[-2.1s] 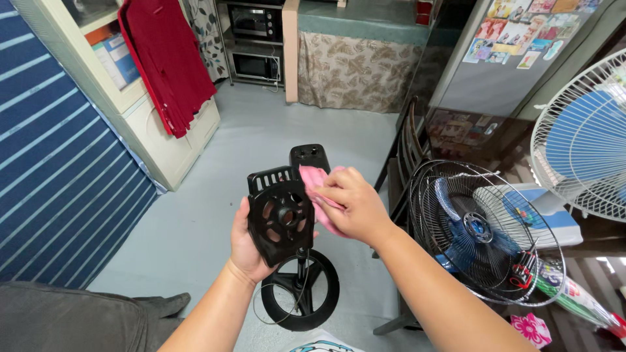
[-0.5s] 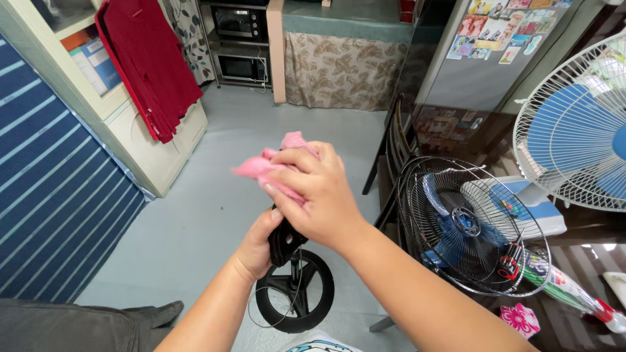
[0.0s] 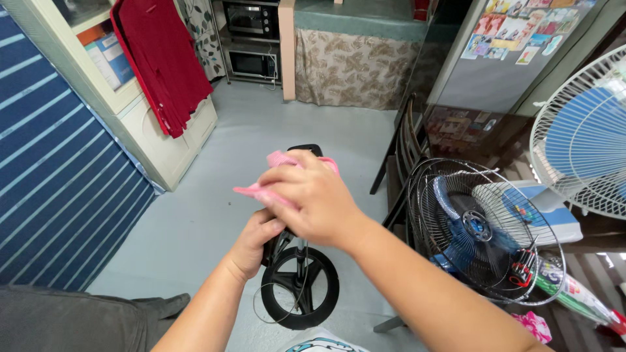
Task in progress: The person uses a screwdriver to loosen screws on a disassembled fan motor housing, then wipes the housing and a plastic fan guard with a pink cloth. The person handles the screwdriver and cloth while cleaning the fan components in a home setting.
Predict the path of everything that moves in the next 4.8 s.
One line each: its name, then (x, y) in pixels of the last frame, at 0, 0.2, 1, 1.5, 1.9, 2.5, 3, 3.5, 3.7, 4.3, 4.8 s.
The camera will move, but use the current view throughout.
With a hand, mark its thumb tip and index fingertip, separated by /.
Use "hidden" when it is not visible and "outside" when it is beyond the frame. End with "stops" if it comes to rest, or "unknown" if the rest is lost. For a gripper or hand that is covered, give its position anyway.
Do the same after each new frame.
black plastic fan motor cover: (278, 244) (300, 215) (274, 211) (272, 197) (275, 210) (279, 215) (266, 202) (264, 196) (268, 198) (253, 194) (253, 191)
pink cloth: (279, 181) (324, 202) (311, 205) (316, 210) (319, 210) (311, 194) (306, 215) (304, 239) (307, 239) (298, 241) (298, 233)
left hand: (281, 224)/(298, 212) (286, 240)/(303, 218) (256, 175)/(249, 204) (219, 169)/(230, 194) (225, 179)/(239, 185) (274, 201)/(274, 202) (246, 183)/(256, 184) (237, 186)/(261, 189) (244, 186)/(266, 190) (228, 184)/(251, 187) (232, 183)/(254, 187)
right hand: (277, 199)/(272, 191) (309, 163)/(292, 180) (294, 167)/(300, 193) (308, 171)/(297, 183) (321, 164)/(309, 187) (312, 167)/(302, 171) (302, 165)/(282, 166) (287, 203)/(280, 198) (294, 197)/(282, 204) (291, 210)/(280, 203) (306, 234)/(284, 207)

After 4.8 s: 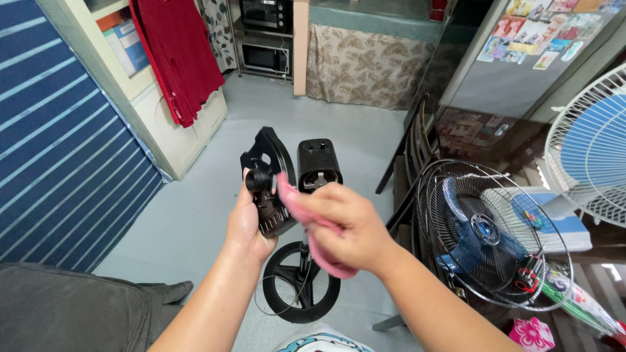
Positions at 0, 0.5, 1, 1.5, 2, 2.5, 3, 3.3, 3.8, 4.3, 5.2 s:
black plastic fan motor cover: (267, 182) (276, 179) (286, 189) (291, 196) (293, 208) (299, 210) (276, 182) (290, 192) (292, 214) (290, 203) (281, 195)
pink cloth: (313, 225) (329, 224) (315, 208) (308, 231) (328, 220) (353, 188) (312, 265) (348, 235) (355, 201) (306, 197) (344, 211)
left hand: (246, 173)/(267, 177) (250, 163)/(273, 168) (263, 167)/(283, 173) (269, 173)/(290, 183) (282, 176)/(297, 185) (285, 182)/(297, 188) (239, 182)/(261, 174) (257, 183)/(228, 145) (298, 217)/(288, 198) (298, 194)/(288, 179) (269, 173)/(269, 169)
right hand: (321, 226)/(301, 198) (333, 215)/(317, 183) (332, 229)/(313, 206) (320, 249)/(309, 232) (343, 229)/(328, 209) (347, 175)/(339, 162) (305, 228)/(301, 218) (327, 210)/(323, 203) (341, 181)/(335, 161) (311, 211)/(298, 185) (339, 198)/(330, 185)

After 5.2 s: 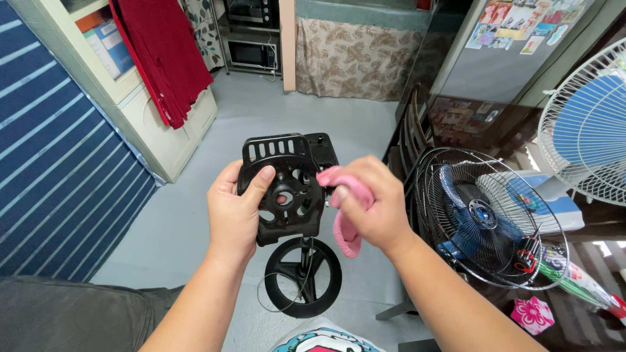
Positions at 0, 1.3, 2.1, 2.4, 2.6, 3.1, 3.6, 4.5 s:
black plastic fan motor cover: (282, 191) (282, 187) (271, 192) (279, 204) (288, 225) (277, 245) (284, 272) (277, 228)
pink cloth: (347, 203) (342, 233) (343, 234) (321, 243) (328, 228) (332, 243) (339, 251) (318, 283)
left hand: (269, 169)/(268, 165) (264, 160)/(270, 164) (235, 174)/(255, 175) (252, 176)/(274, 181) (269, 189)/(288, 193) (271, 212)/(283, 199) (283, 263)/(293, 222) (296, 283)/(250, 172)
right hand: (342, 191)/(332, 178) (325, 199)/(323, 207) (344, 197)/(343, 178) (310, 224)/(315, 217) (319, 196)/(321, 190) (323, 197)/(316, 191) (309, 224)/(311, 217) (296, 210)/(295, 214)

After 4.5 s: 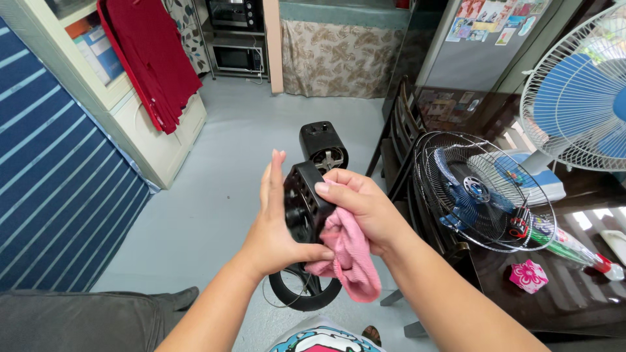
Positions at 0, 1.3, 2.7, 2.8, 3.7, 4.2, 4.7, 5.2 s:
black plastic fan motor cover: (306, 205) (285, 222) (270, 200) (273, 198) (490, 170) (490, 191) (484, 200) (484, 200)
pink cloth: (348, 252) (308, 219) (350, 197) (354, 189) (494, 217) (496, 235) (446, 198) (325, 185)
left hand: (328, 254)/(278, 154) (270, 194)/(305, 191) (229, 170)/(290, 166) (229, 172)/(290, 163) (419, 181)/(402, 180) (374, 182)/(375, 182) (324, 187)/(324, 184) (352, 189)/(347, 186)
right hand: (323, 187)/(320, 192) (303, 189)/(298, 179) (335, 158)/(331, 155) (351, 149)/(346, 149) (472, 187)/(478, 195) (471, 209)/(479, 211) (427, 167)/(425, 170) (327, 161)/(324, 155)

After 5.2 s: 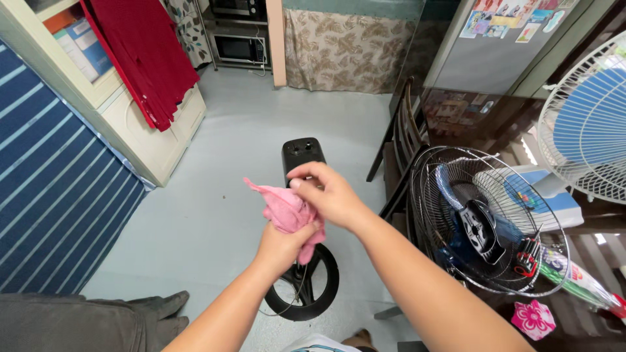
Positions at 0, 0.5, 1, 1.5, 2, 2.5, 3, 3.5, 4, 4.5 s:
pink cloth: (291, 215) (315, 188) (317, 185) (322, 192) (319, 192) (322, 194) (323, 191) (321, 193) (370, 187) (416, 189)
small black fan knob: (308, 146) (303, 143) (300, 141) hidden hidden hidden hidden (318, 142) (437, 204) hidden
left hand: (321, 223)/(318, 216) (315, 212)/(313, 174) (324, 210)/(317, 165) (325, 216)/(323, 171) (318, 220)/(324, 183) (321, 221)/(323, 184) (320, 221)/(323, 191) (318, 224)/(322, 186) (379, 211)/(374, 190) (404, 172)/(421, 174)
right hand: (297, 187)/(295, 178) (298, 151)/(302, 147) (288, 128)/(295, 136) (292, 157)/(310, 155) (297, 153)/(305, 154) (298, 135)/(306, 140) (301, 151)/(309, 157) (317, 136)/(313, 139) (438, 196)/(423, 193) (433, 203)/(431, 194)

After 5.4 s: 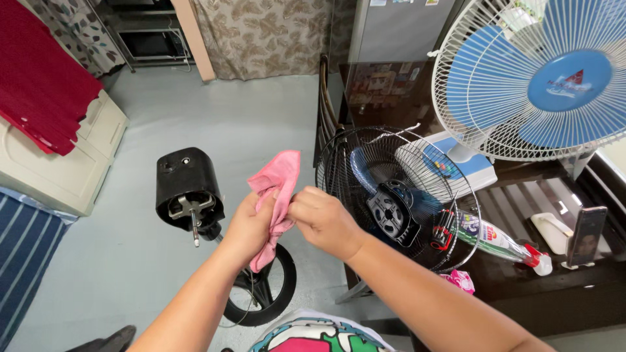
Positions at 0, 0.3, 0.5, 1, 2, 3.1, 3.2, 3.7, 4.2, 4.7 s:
pink cloth: (276, 203) (267, 199) (261, 206) (271, 195) (284, 214) (296, 214) (295, 213) (304, 210) (303, 224) (285, 229)
small black fan knob: hidden (284, 189) (291, 190) (281, 190) (259, 190) hidden hidden (264, 177) (272, 188) (237, 168)
left hand: (276, 191)/(286, 199) (265, 186)/(282, 187) (246, 180)/(272, 175) (269, 177)/(279, 180) (268, 183)/(281, 165) (281, 190)/(268, 195) (281, 186)/(269, 192) (265, 185)/(260, 177) (281, 197)/(275, 185) (241, 166)/(248, 161)
right hand: (295, 218)/(292, 215) (294, 186)/(295, 191) (307, 186)/(302, 189) (293, 189)/(294, 189) (282, 197)/(277, 190) (286, 209)/(286, 194) (283, 207)/(287, 193) (299, 175)/(282, 183) (285, 177)/(277, 199) (284, 184)/(272, 185)

